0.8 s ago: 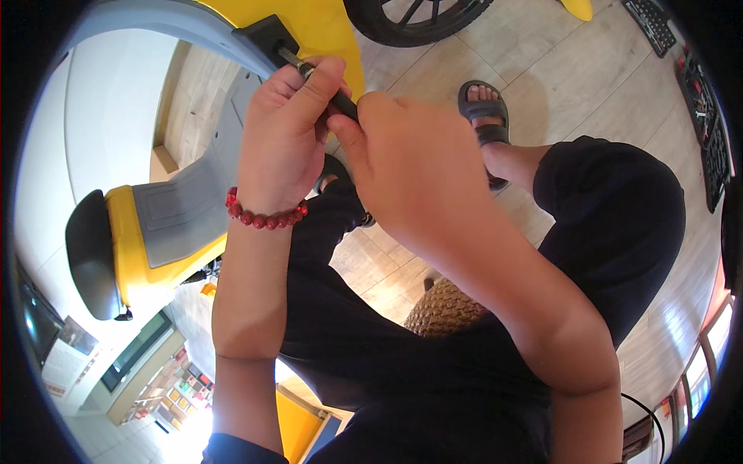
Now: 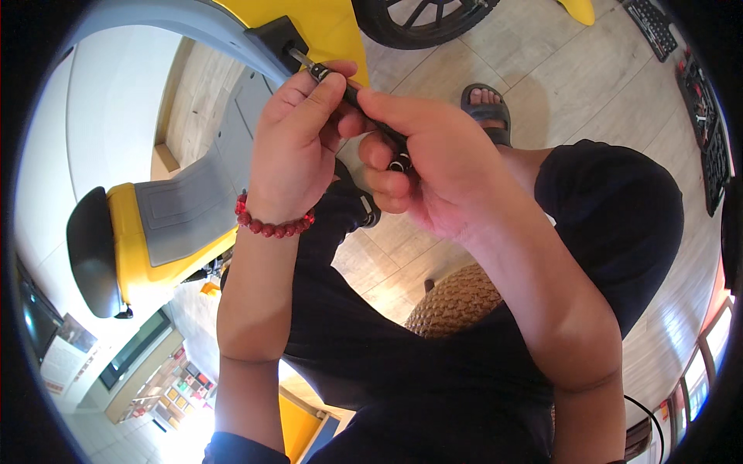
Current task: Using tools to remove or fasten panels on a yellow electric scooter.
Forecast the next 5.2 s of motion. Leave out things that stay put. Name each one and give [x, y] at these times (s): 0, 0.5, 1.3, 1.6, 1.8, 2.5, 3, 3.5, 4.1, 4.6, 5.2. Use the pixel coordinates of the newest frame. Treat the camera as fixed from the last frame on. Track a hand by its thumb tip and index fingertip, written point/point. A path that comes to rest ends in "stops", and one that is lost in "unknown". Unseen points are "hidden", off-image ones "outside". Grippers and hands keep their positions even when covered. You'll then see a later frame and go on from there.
black L-shaped socket wrench with screwdriver bit: [354, 99] [347, 104] [348, 103] [351, 92] [344, 92] [351, 102] [353, 107] [347, 105] [347, 101] [337, 88] [346, 89]
left hand: [330, 78]/[357, 72] [324, 73]/[346, 74] [318, 74]/[345, 69] [325, 78]/[348, 71] [323, 75]/[346, 74] [328, 72]/[344, 79] [325, 79]/[347, 76] [316, 72]/[341, 73] [320, 69]/[341, 71] [310, 68]/[341, 72] [312, 72]/[340, 75]
right hand: [364, 114]/[373, 132] [362, 110]/[348, 144] [353, 100]/[357, 142] [343, 114]/[372, 127] [349, 97]/[347, 137] [358, 134]/[365, 131] [367, 139]/[374, 140] [362, 135]/[375, 143] [350, 121]/[380, 126] [345, 106]/[357, 131] [343, 103]/[372, 115]

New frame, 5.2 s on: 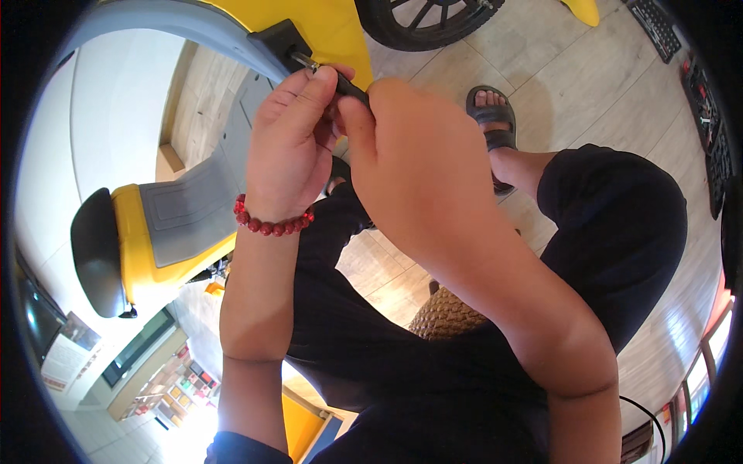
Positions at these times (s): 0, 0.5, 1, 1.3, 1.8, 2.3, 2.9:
black L-shaped socket wrench with screwdriver bit: [353, 92] [352, 96] [353, 90] [349, 95] [354, 98] [349, 100] [364, 112]
left hand: [318, 74]/[347, 76] [323, 74]/[349, 80] [322, 70]/[350, 74] [312, 67]/[348, 74] [322, 69]/[346, 77] [308, 70]/[341, 80] [345, 73]/[366, 98]
right hand: [350, 106]/[379, 118] [365, 91]/[358, 131] [353, 110]/[374, 125] [364, 123]/[369, 131] [380, 150]/[389, 145] [371, 113]/[381, 149] [385, 135]/[405, 147]

